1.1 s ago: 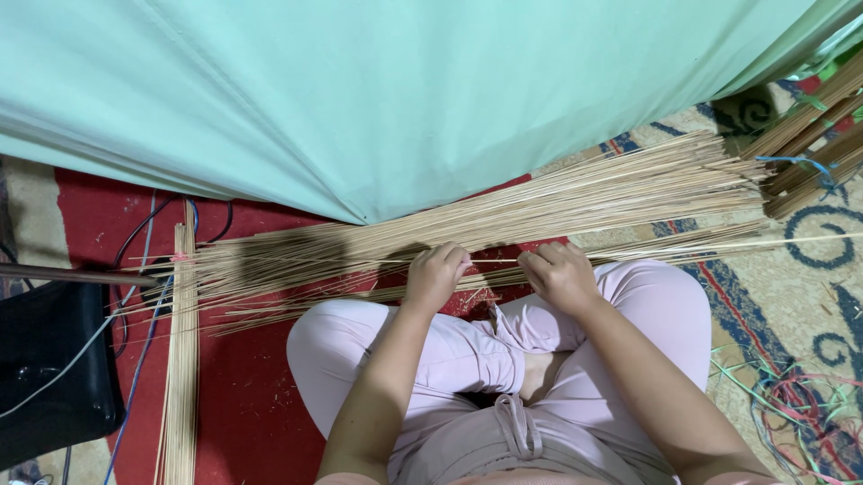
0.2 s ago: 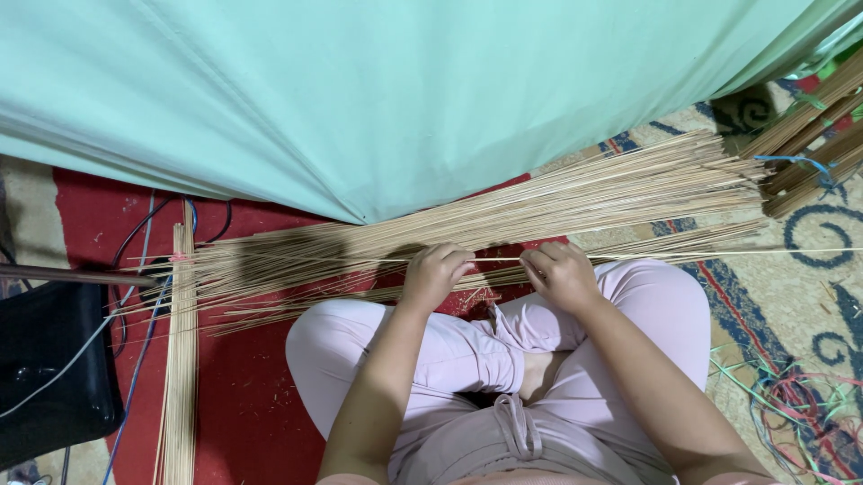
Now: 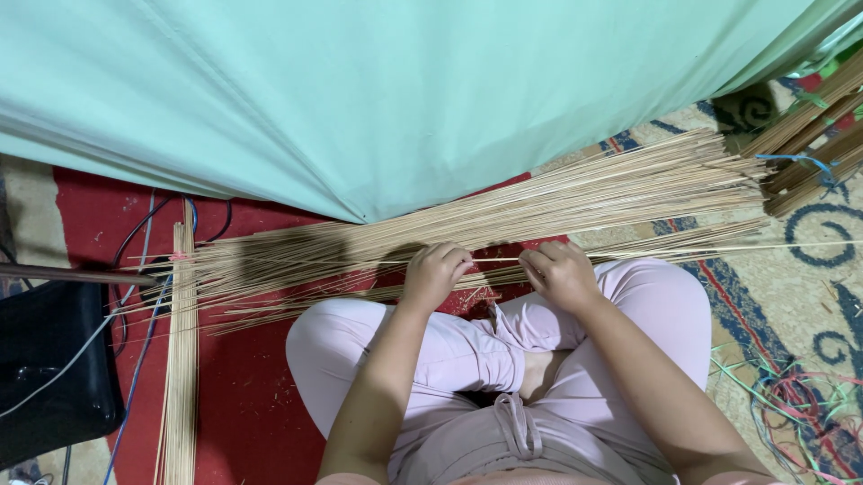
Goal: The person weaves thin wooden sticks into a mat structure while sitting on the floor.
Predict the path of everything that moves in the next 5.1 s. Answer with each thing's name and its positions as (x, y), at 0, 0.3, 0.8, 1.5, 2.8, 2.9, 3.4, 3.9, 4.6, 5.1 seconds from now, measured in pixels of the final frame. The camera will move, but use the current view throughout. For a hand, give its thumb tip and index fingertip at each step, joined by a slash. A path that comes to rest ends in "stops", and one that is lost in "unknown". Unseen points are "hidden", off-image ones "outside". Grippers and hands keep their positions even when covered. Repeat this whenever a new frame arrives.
left hand: (470, 265)/(467, 261) (469, 269)/(466, 263) (468, 261)/(466, 257) (472, 265)/(470, 262) (489, 272)/(491, 268) (489, 271)/(490, 268) (485, 275)/(483, 273) (485, 275)/(481, 271) (484, 267)/(481, 273) (484, 270)/(477, 277)
right hand: (524, 264)/(524, 260) (523, 262)/(524, 258) (523, 260)/(524, 257) (523, 263)/(525, 259) (512, 271)/(514, 268) (511, 272)/(513, 269) (509, 271)/(510, 268) stops

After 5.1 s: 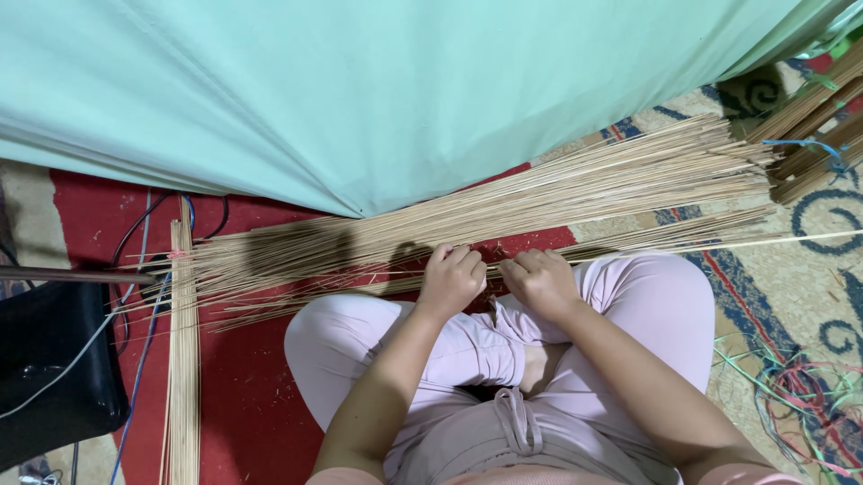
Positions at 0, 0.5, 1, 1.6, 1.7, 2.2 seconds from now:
left hand: (484, 265)/(476, 273) (481, 266)/(474, 269) (464, 259)/(462, 263) (485, 263)/(480, 267) stops

